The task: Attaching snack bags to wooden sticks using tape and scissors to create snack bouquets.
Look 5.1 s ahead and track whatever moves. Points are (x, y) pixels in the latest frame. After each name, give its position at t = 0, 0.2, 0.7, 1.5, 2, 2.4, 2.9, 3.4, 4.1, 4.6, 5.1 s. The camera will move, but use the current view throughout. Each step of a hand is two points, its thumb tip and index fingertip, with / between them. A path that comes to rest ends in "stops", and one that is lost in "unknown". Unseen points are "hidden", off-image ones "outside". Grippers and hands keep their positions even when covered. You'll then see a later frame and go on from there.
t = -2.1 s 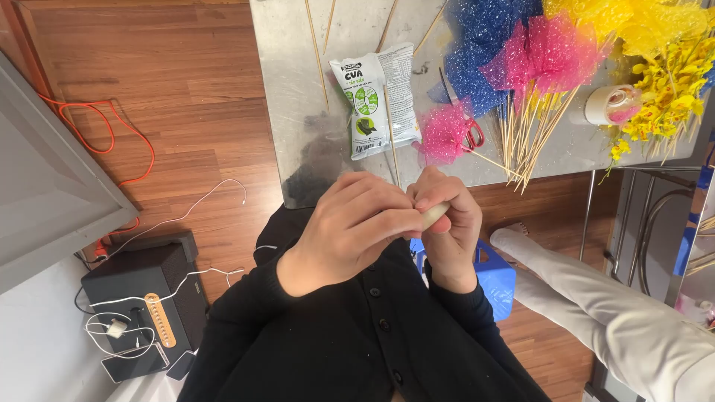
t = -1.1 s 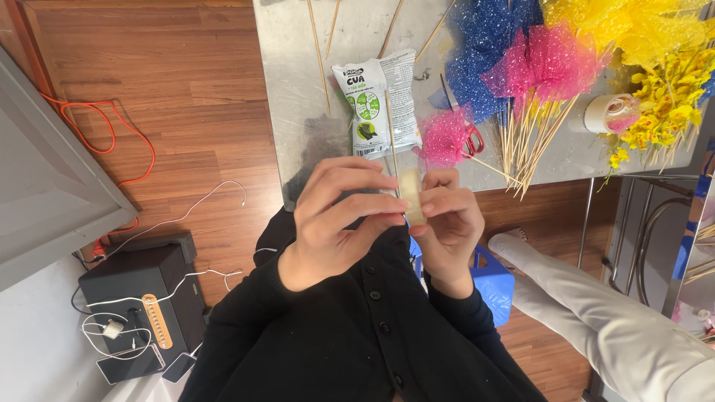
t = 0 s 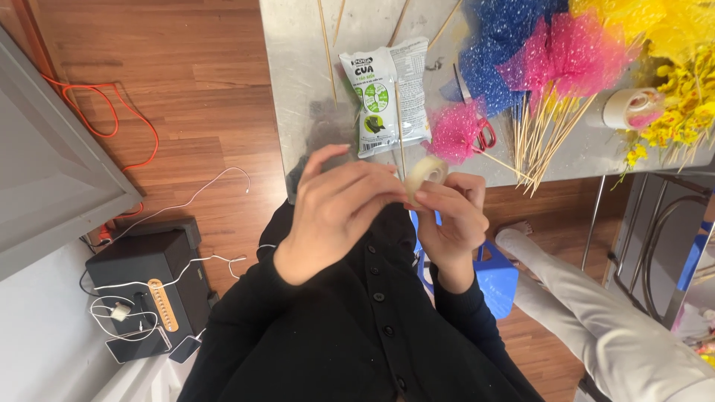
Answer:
small clear tape roll: (425, 175) (416, 174) (423, 145) (416, 124) (414, 111) (402, 100) (401, 81) (399, 72) (398, 76) (396, 79) (394, 70)
left hand: (401, 190)/(401, 195) (395, 183)/(392, 184) (407, 147)/(411, 149) (405, 118)/(399, 126) (411, 124)/(408, 130) (392, 79)/(379, 77) (403, 60)/(401, 63) (392, 36)/(389, 52) (388, 39)/(386, 50) (383, 37)/(384, 48) (382, 40)/(379, 48)
right hand: (406, 192)/(417, 194) (402, 190)/(406, 189) (402, 167)/(419, 158) (399, 151)/(413, 142) (411, 126)/(432, 106) (396, 104)/(403, 98) (398, 87)/(405, 80) (402, 80)/(408, 67) (397, 74)/(400, 69) (399, 73)/(398, 72) (394, 68)/(395, 67)

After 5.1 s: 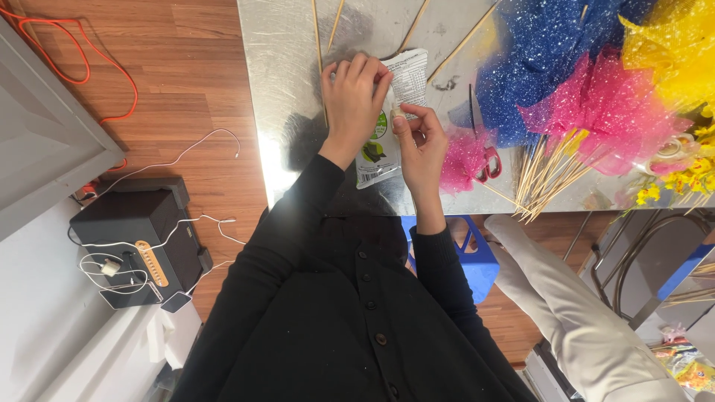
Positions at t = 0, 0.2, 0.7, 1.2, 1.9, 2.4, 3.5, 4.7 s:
small clear tape roll: (398, 115) (396, 114) (397, 120) (397, 141) (398, 151) (401, 152) (397, 143) (406, 136)
wooden stick: (404, 195) (404, 195) (404, 195) (404, 195) (404, 195) hidden (414, 174) (424, 161)
left hand: (389, 72)/(384, 79) (384, 80)/(375, 64) (393, 132)/(392, 92) (389, 141)/(386, 100) (395, 145)/(393, 109) (402, 147)/(417, 136) (406, 134)/(402, 129) (417, 131)/(412, 122)
right hand: (397, 116)/(400, 109) (394, 117)/(400, 107) (400, 123)/(404, 116) (402, 146)/(406, 136) (398, 156)/(402, 146) (399, 160)/(413, 146) (415, 178)/(409, 168) (431, 161)/(420, 162)

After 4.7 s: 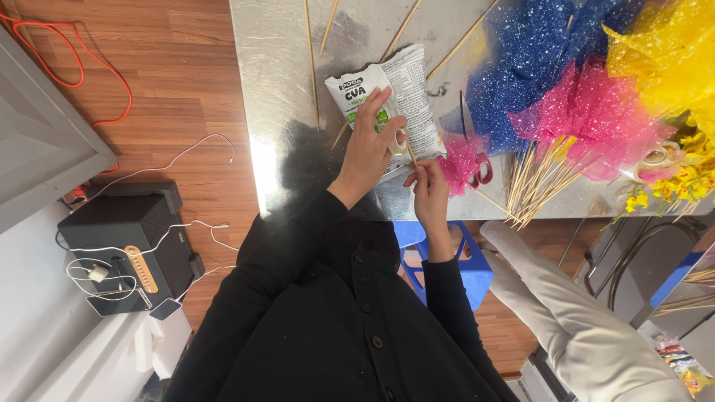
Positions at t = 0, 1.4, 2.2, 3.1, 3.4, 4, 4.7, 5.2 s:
small clear tape roll: (397, 140) (413, 154) (413, 170) (418, 200) (420, 190) (422, 180) stops
wooden stick: (414, 164) (400, 195) (400, 195) (403, 172) (405, 173) (408, 221) (412, 223) (411, 228)
left hand: (408, 135)/(403, 125) (385, 122)/(406, 96) (393, 149)/(407, 101) (414, 175)/(404, 110) (413, 170)/(405, 106) (412, 188)/(406, 107) (412, 178)/(406, 109) (410, 186)/(411, 110)
right hand: (422, 166)/(411, 166) (418, 159)/(409, 159) (397, 175)/(410, 167) (412, 182)/(407, 201) (410, 171)/(427, 179) (404, 164)/(404, 167) (402, 162)/(404, 172) (403, 158)/(423, 177)

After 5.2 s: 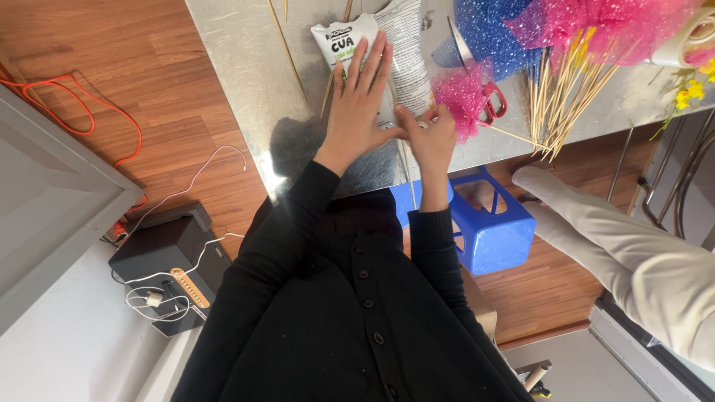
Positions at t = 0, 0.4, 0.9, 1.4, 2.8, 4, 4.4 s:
small clear tape roll: (423, 122) (413, 111) (395, 97) (390, 94) (394, 87) stops
white Poca snack bag: (375, 67) (370, 52) (354, 26) stops
wooden stick: (404, 156) (398, 157) (446, 105) stops
red-handled scissors: (477, 77) (477, 77) (477, 77) (477, 77) (498, 37) (473, 73) (466, 51)
pink tulle flower on a stick: (461, 99) (461, 99) (461, 99) (461, 99) (461, 99) outside outside
left hand: (413, 136)/(391, 47) (399, 82)/(388, 28) (387, 62)/(369, 34) (408, 102)/(387, 86) (510, 58)/(491, 14) (466, 32)/(475, 50) (451, 28)/(465, 45)
right hand: (399, 108)/(426, 123) (395, 97)/(417, 112) (381, 116)/(403, 84) (420, 96)/(406, 72) (498, 53)/(499, 49) outside (477, 63)/(467, 49)

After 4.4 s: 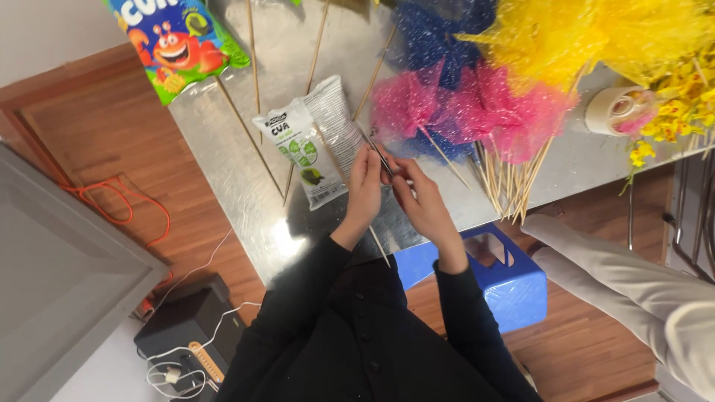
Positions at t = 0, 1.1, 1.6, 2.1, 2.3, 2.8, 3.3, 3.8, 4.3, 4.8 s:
small clear tape roll: (366, 173) (366, 173) (366, 173) (344, 178) (335, 187) (326, 196) (321, 204) (316, 203) (315, 203) (306, 201)
white Poca snack bag: (313, 141) (313, 141) (326, 129) (320, 134) (320, 134) (313, 152) (304, 161) stops
wooden stick: (377, 240) (344, 213) (316, 181) (316, 186) (316, 186) (281, 214) (244, 249) stops
red-handled scissors: (385, 165) (374, 212) (326, 214) (374, 211) (385, 213) (376, 223) (367, 224) (360, 226) (353, 223) (353, 225)
left hand: (371, 150)/(387, 159) (345, 216)/(334, 197) (312, 203)/(309, 195) (340, 203)/(329, 202) (325, 207)/(320, 208) (299, 208)/(310, 214) (310, 215)/(302, 219) (306, 218)/(302, 217) (304, 215)/(303, 214) (296, 212)/(297, 208)
right hand: (397, 172)/(389, 161) (364, 232)/(377, 213) (324, 238)/(330, 215) (371, 250)/(377, 209) (387, 244)/(385, 213) (389, 244)/(382, 232) (379, 240)/(372, 235) (379, 237)/(367, 240) (364, 236)/(354, 233) (359, 246)/(352, 234)

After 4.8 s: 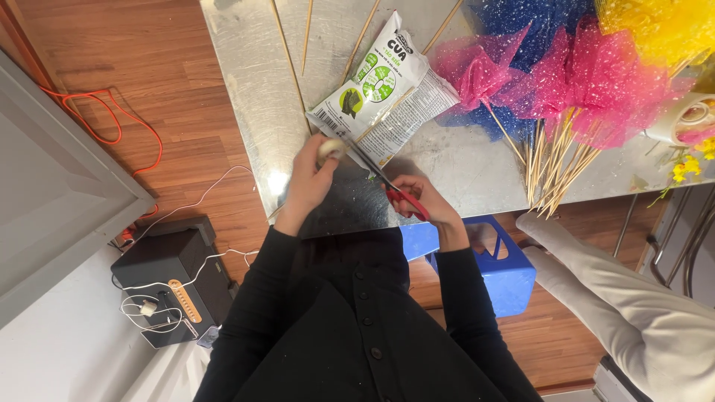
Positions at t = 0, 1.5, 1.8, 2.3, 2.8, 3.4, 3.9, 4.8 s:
small clear tape roll: (331, 151) (406, 172) (414, 185) (388, 184) (410, 174) (412, 164) (407, 155) (409, 142)
red-handled scissors: (388, 183) (419, 128) stops
left hand: (335, 156)/(337, 151) (392, 181)/(393, 168) (379, 175)/(384, 163) (380, 164)/(377, 165) (346, 158)/(348, 165) (348, 114)/(342, 119) (345, 117)/(339, 121) (348, 127)/(340, 123)
right hand: (396, 206)/(386, 193) (406, 176)/(399, 156) (400, 179)/(396, 166) (381, 183)/(386, 177) (383, 174)/(418, 176) (393, 145)/(402, 170) (386, 138)/(398, 161) (380, 134)/(400, 148)

